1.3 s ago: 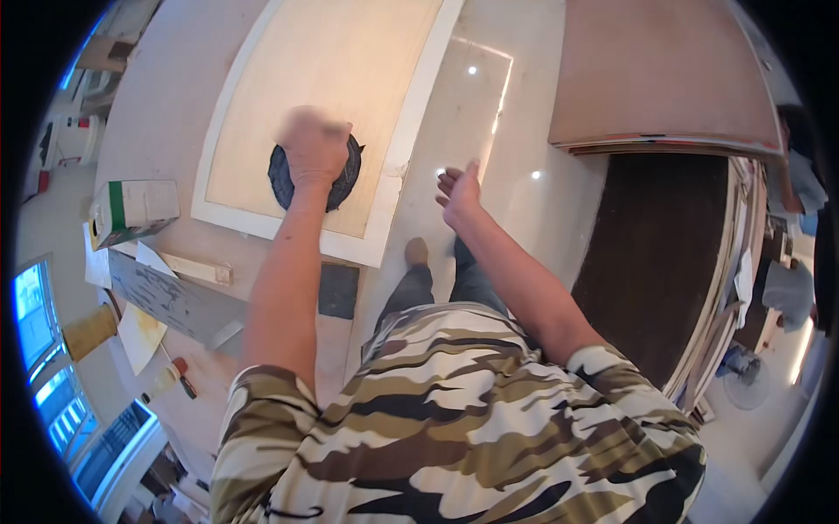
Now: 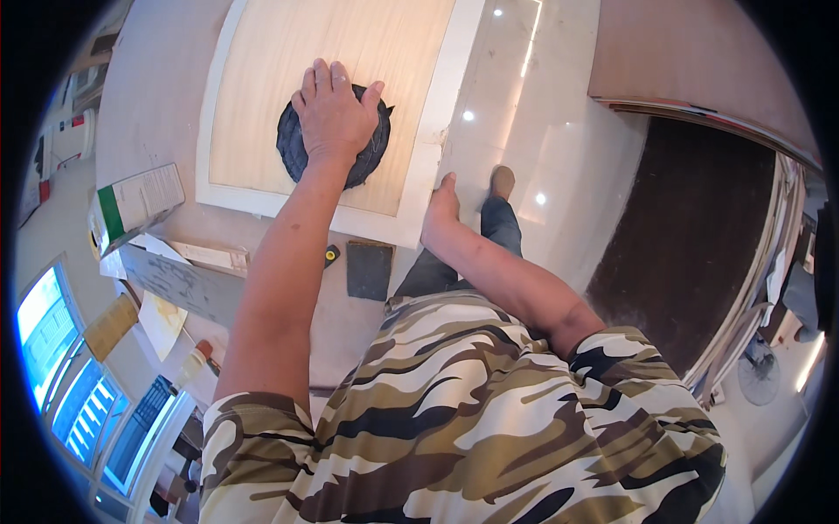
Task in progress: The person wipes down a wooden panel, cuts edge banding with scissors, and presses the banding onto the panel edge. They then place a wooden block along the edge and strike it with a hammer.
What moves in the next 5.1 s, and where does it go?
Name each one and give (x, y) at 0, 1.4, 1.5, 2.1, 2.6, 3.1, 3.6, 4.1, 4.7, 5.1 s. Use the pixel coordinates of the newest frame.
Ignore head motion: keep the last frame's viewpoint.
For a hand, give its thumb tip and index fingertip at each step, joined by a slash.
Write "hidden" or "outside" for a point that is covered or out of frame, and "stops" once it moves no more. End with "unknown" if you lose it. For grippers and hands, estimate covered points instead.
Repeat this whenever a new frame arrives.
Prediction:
round black cloth pad: (334, 138) (349, 94) (356, 46) (363, 17) (359, 19) (361, 18) (362, 21) (346, 131) (341, 134) (343, 127)
left hand: (375, 87)/(332, 65) (369, 49)/(325, 34) (384, 8)/outside outside outside outside outside (391, 87)/(349, 57) (389, 82)/(342, 54) (388, 78)/(344, 49)
right hand: (452, 175)/(422, 185) outside outside outside (494, 12)/(468, 32) outside (473, 71)/(437, 83) (497, 51)/(460, 64) (473, 142)/(432, 152) (448, 179)/(425, 195)

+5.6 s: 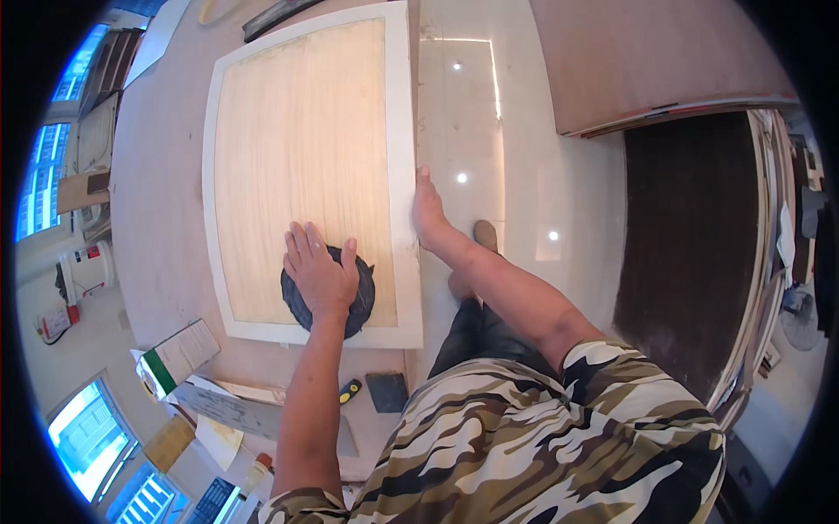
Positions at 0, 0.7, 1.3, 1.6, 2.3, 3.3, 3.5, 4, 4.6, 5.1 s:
round black cloth pad: (328, 293) (329, 298) (329, 301) (328, 292) (330, 293) (330, 282) (329, 281) (320, 282) (317, 282) (325, 267)
left hand: (347, 242)/(306, 226) (356, 256)/(310, 231) (353, 258)/(308, 232) (354, 253)/(308, 229) (354, 254)/(311, 230) (338, 236)/(307, 229) (336, 236)/(307, 228) (323, 236)/(298, 229) (314, 240)/(290, 233) (319, 249)/(301, 252)
right hand: (424, 167)/(408, 177) (417, 15)/(404, 31) (414, 6)/(400, 28) outside (418, 31)/(419, 37) (592, 327)/(597, 331) (578, 324)/(579, 320) (592, 324)/(586, 317) (588, 320)/(586, 313) (616, 298)/(610, 291)

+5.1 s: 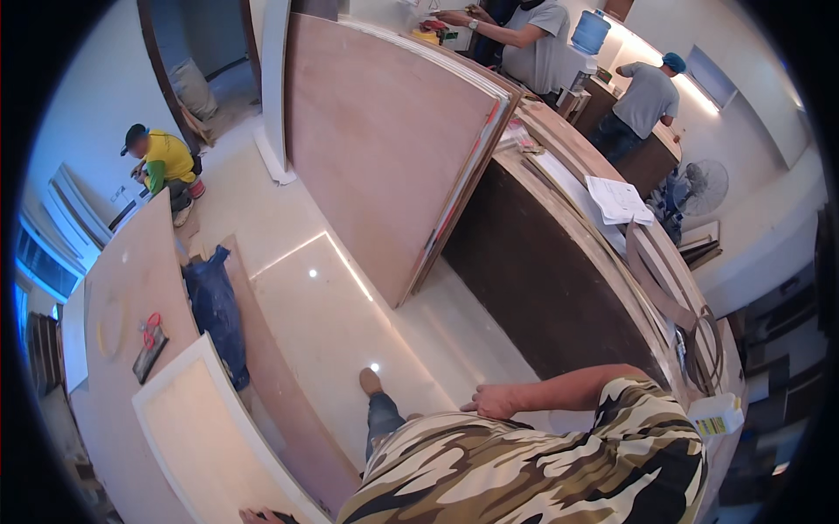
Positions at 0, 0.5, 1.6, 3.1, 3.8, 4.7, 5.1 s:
round black cloth pad: (275, 519) hidden hidden outside outside outside outside
left hand: (264, 511)/(257, 515) (299, 392)/(282, 383) (314, 357)/(307, 365) (399, 430)/(405, 442) (372, 504)/(374, 507) (294, 516)/outside (296, 523)/outside
right hand: (487, 419)/(481, 416) (425, 342)/(421, 336) (394, 247)/(396, 248) (361, 240)/(364, 242) (274, 411)/(251, 419) (284, 434)/(265, 463) (288, 439)/(267, 466)

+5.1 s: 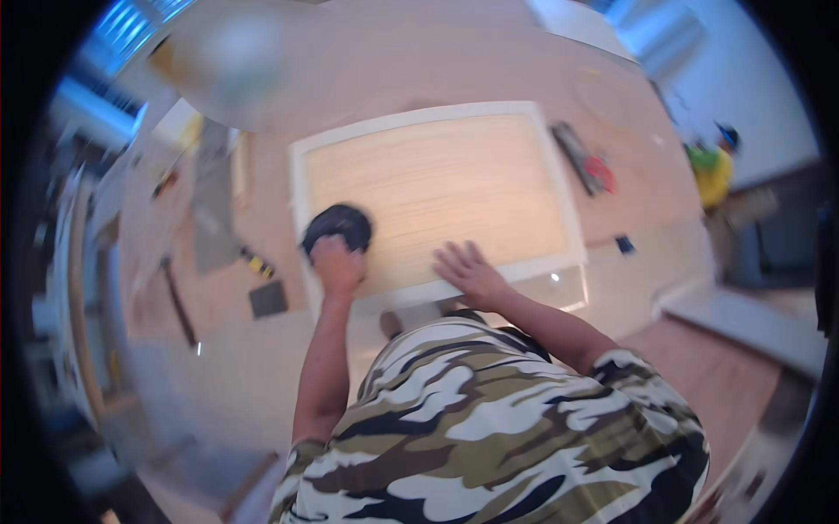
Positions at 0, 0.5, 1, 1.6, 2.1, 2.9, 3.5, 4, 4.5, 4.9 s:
white-edged wooden cabinet door panel: (433, 203) (433, 203) (433, 203) (433, 203) (433, 203) (434, 185) (432, 129) (432, 137) (430, 147) (428, 149)
round black cloth pad: (338, 233) (248, 249) (223, 247) stops
red-handled scissors: (596, 170) (596, 170) (613, 176) (535, 209) (352, 321) (301, 346) (292, 251) (284, 249) (289, 257) (294, 259)
left hand: (357, 249)/(342, 243) (229, 259)/(230, 257) (284, 311)/(280, 311) (383, 276)/(387, 273) (336, 342)/(349, 310) (313, 362)/(304, 336) (294, 270)/(270, 239) (291, 268)/(262, 236) (302, 277)/(272, 247) (302, 280)/(278, 250)
right hand: (458, 300)/(438, 263) (556, 212)/(568, 199) (596, 166)/(600, 167) (546, 193)/(544, 178) (372, 299)/(366, 279) (448, 273)/(421, 248) (457, 170)/(426, 154) (462, 184)/(425, 166) (460, 200)/(423, 179) (459, 203)/(424, 184)

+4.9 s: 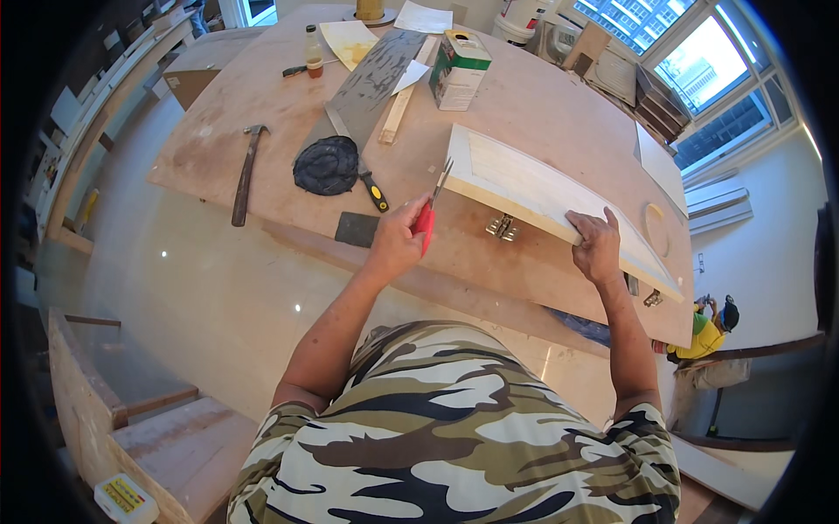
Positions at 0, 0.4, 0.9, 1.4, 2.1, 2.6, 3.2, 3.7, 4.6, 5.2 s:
white-edged wooden cabinet door panel: (553, 199) (553, 203) (553, 204) (554, 197) (543, 216) (524, 232) (528, 239) stops
red-handled scissors: (429, 212) (427, 215) (427, 221) (418, 228) (380, 263) (356, 298) (394, 267) (392, 275) (479, 351) (468, 244)
left hand: (425, 233)/(426, 195) (421, 231)/(422, 197) (423, 240)/(423, 206) (428, 240)/(422, 210) (387, 270)/(378, 255) (356, 308)/(345, 294) (384, 277)/(374, 261) (380, 284)/(374, 267) (468, 355)/(447, 345) (445, 248)/(427, 236)
right hand: (585, 241)/(571, 217) (580, 248)/(568, 222) (577, 252)/(565, 225) (591, 240)/(578, 211) (550, 278)/(538, 247) (507, 303)/(503, 274) (471, 319)/(466, 285) (519, 339)/(528, 308) (608, 326)/(597, 332) (599, 337)/(585, 333)

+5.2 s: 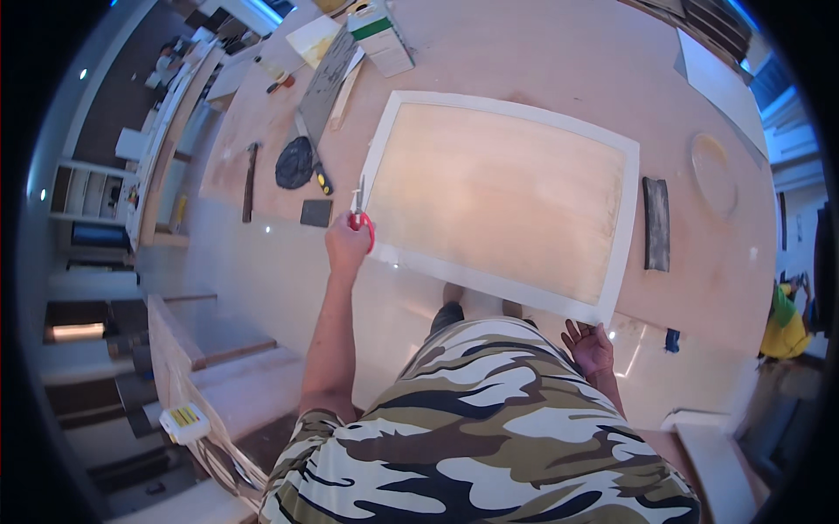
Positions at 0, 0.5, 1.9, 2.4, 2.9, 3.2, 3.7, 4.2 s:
white-edged wooden cabinet door panel: (501, 199) (501, 199) (506, 186) (520, 203) (491, 130) (495, 140) (404, 166) (422, 203)
red-handled scissors: (361, 220) (352, 173) hidden (346, 165) stops
left hand: (367, 222)/(353, 213) (363, 163)/(360, 158) (439, 70)/(407, 78) (305, 42)/(337, 35) (468, 192)/(495, 195) (474, 203)/(490, 218) (431, 138)/(452, 129) (420, 181)/(444, 173)
right hand: (605, 322)/(588, 314) (572, 324)/(554, 323) (517, 300)/(513, 287) (801, 310)/(801, 260) (452, 111)/outside (502, 107)/(516, 4) (455, 248)/(440, 225) (457, 276)/(443, 258)

